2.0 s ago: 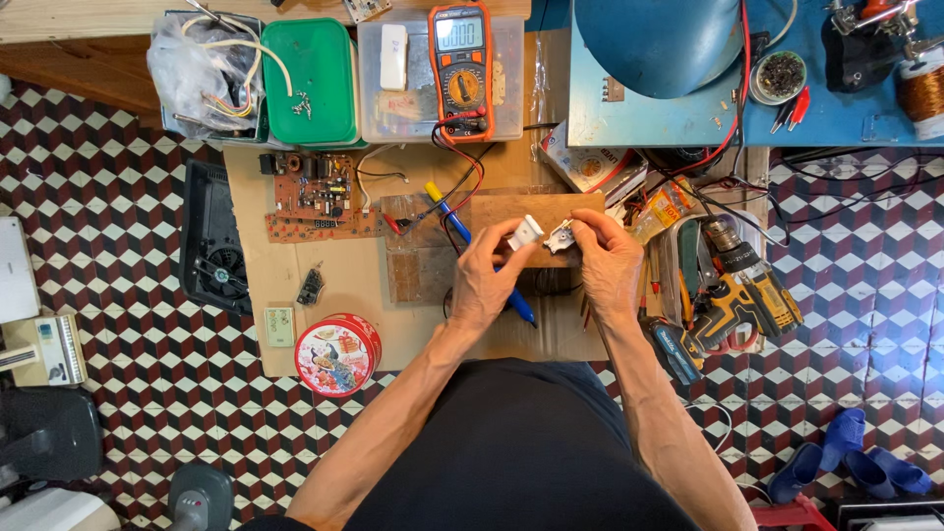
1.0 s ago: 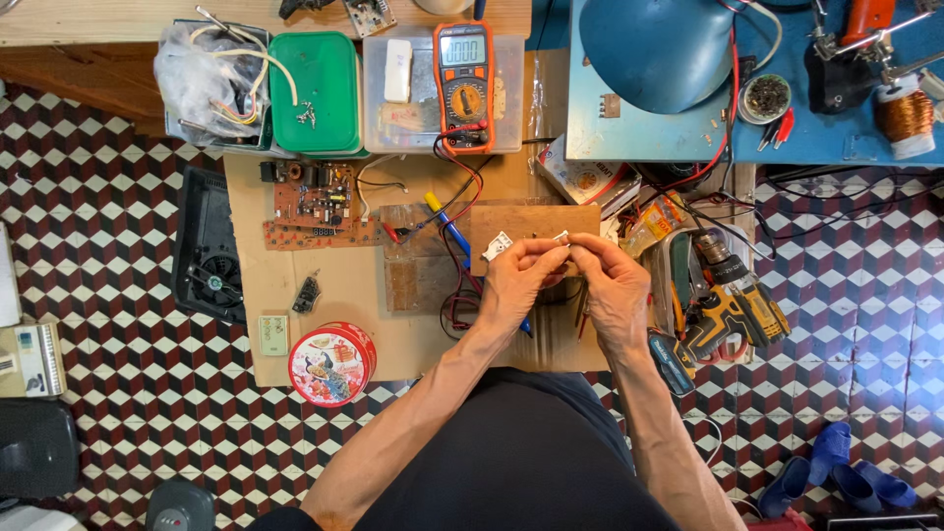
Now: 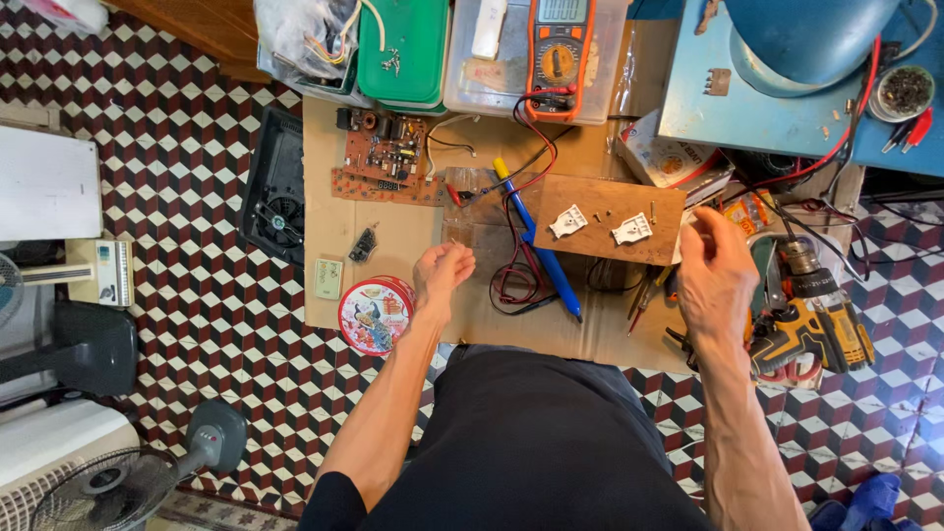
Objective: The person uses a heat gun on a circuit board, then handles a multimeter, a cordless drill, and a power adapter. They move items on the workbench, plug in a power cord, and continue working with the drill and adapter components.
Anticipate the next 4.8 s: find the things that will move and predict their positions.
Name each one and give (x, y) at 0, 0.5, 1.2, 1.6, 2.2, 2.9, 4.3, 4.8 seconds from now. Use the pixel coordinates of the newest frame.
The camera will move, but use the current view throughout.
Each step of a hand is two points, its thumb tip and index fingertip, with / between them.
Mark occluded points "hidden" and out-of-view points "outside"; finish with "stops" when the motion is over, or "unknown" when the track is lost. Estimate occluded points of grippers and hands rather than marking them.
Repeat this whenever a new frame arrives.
left hand: (457, 244)/(458, 245) (504, 244)/(504, 242) (542, 276)/(538, 275) (551, 315)/(548, 314) (581, 325)/(573, 325) (592, 341)/(589, 338) (682, 471)/(678, 461) (631, 448)/(627, 437)
right hand: (689, 227)/(699, 211) (676, 351)/(682, 341) (756, 256)/(760, 243) (777, 200)/(790, 177) (759, 220)/(768, 190) (859, 191)/(853, 189) (586, 392)/(612, 396) (538, 424)/(568, 432)

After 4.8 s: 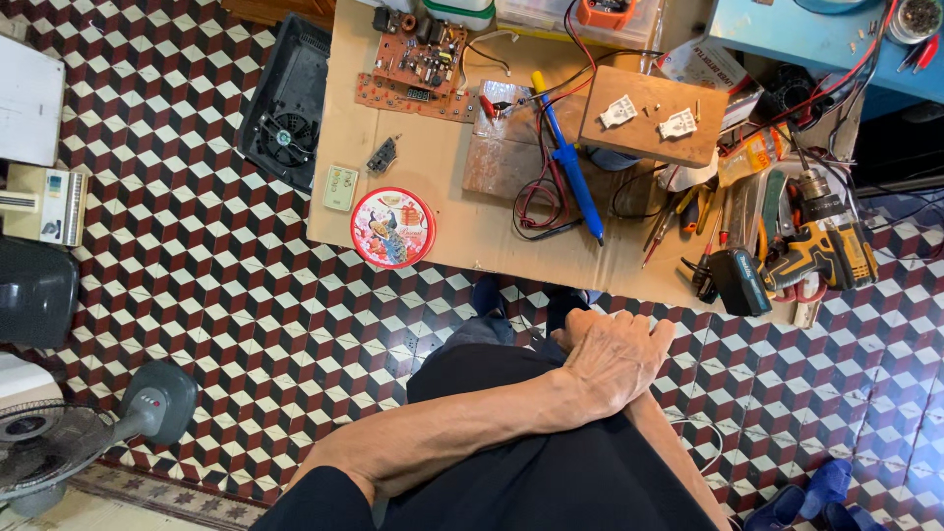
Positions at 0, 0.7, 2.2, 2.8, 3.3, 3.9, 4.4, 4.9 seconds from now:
left hand: (651, 348)/(648, 337) (657, 348)/(652, 340) (583, 238)/(589, 243) (690, 267)/(681, 277) (803, 256)/(794, 241) (826, 259)/(814, 255) (839, 255)/(830, 253) (822, 254)/(804, 248)
right hand: (555, 332)/(586, 340) (549, 333)/(577, 338) (698, 323)/(689, 326) (835, 350)/(815, 342) outside (853, 235)/(826, 223) (852, 147)/(851, 126) outside

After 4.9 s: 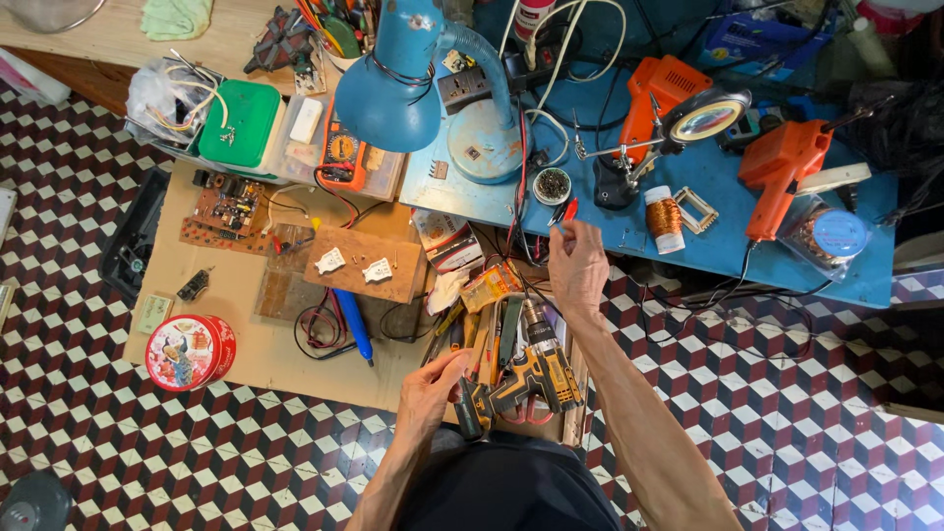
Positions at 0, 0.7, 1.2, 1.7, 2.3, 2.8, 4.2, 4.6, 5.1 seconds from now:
left hand: (460, 362)/(469, 356) (435, 370)/(446, 363) (422, 385)/(429, 382) (412, 394)/(414, 382) (402, 393)/(411, 386) (381, 424)/(387, 414) (273, 233)/(271, 234) (275, 224)/(268, 223) (294, 241)/(308, 270)
right hand: (553, 232)/(562, 230) (575, 210)/(589, 194) (590, 211)/(598, 194) (600, 221)/(604, 198) (606, 229)/(611, 206) (608, 247)/(617, 222) (390, 292)/(412, 296) (397, 289)/(415, 291) (385, 272)/(391, 267)

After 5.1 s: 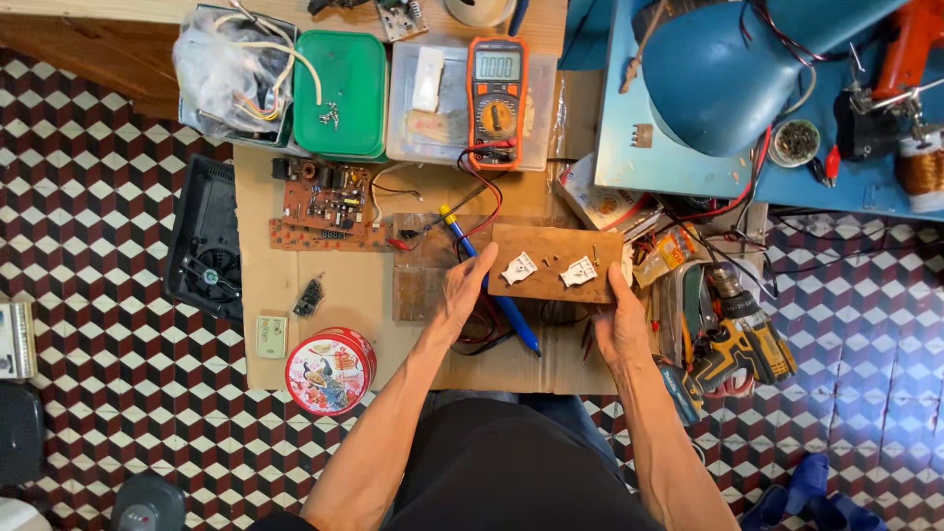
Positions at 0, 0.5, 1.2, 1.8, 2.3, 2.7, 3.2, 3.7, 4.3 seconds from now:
white plastic switch half: (519, 268) (500, 276) (481, 287) (511, 281) stops
white plastic switch half: (578, 271) (557, 278) (533, 288) (568, 284) stops
brown wooden block: (555, 264) (532, 271) (507, 280) (548, 276) stops
black power cord with plug: hidden hidden hidden hidden hidden (747, 196) (805, 164) (779, 225) (787, 241)
left hand: (489, 249)/(491, 273) (475, 253)/(485, 271) (450, 261)/(449, 269) (412, 235)/(417, 244) (645, 281)/(640, 295) (729, 265)/(714, 268) (707, 241)/(696, 247) (772, 179)/(765, 190) (882, 187)/(868, 188)
right hand: (616, 268)/(601, 255) (590, 264)/(570, 252) (569, 272)/(545, 264) (756, 303)/(745, 293) (744, 289)/(766, 272) (741, 196)/(745, 204) (804, 179)/(805, 165) (809, 254)/(810, 234) (878, 290)/(875, 281)

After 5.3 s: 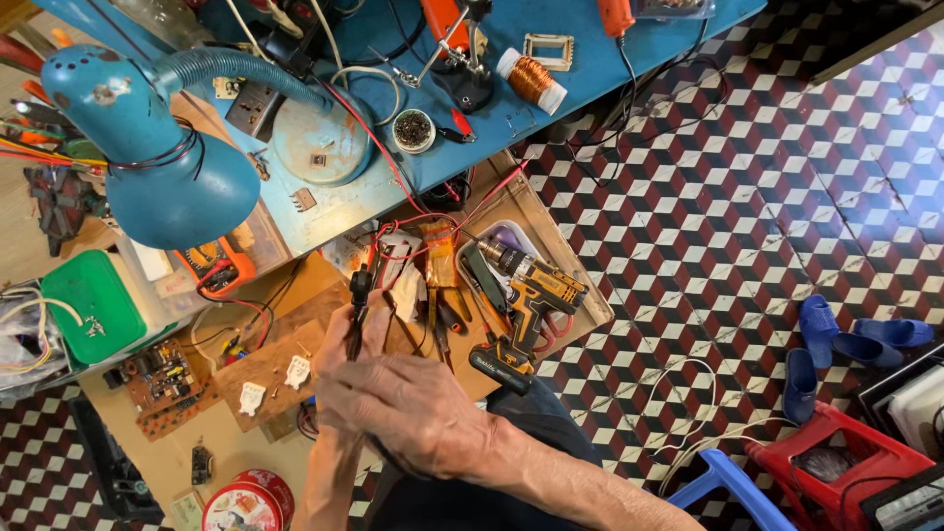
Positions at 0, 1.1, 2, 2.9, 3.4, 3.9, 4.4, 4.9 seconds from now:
black power cord with plug: (357, 332) (436, 478) outside outside outside outside outside outside
left hand: (379, 317)/(372, 301) (451, 461)/(447, 436) outside (379, 437)/(375, 430) outside outside outside outside
right hand: (349, 416)/(323, 384) (416, 288)/(410, 283) (456, 406)/(444, 383) outside outside outside outside (279, 501)/(279, 499)

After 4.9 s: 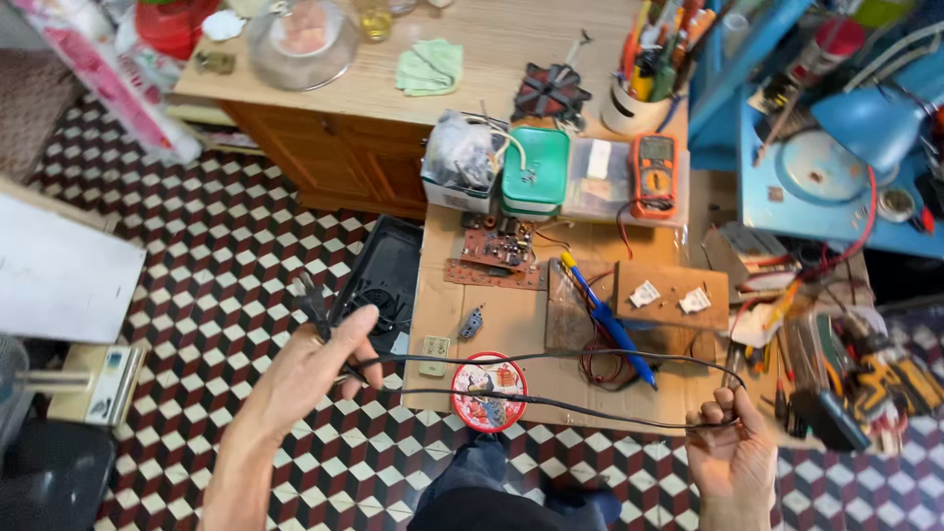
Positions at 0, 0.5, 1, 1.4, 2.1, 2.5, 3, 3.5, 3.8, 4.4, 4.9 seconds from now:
black power cord with plug: (531, 355) (687, 442) outside outside outside (719, 515) (817, 400) outside outside (848, 230) (478, 2)
left hand: (364, 314)/(367, 380) (602, 373)/(581, 408) outside outside outside (781, 502)/outside (895, 352)/(883, 389) (924, 346)/(918, 378) (831, 326)/(820, 292) (863, 267)/(837, 235) outside
right hand: (745, 400)/(736, 399) (715, 520)/(713, 512) outside outside outside outside outside outside outside (863, 202)/(808, 176) (715, 279)/(708, 246)

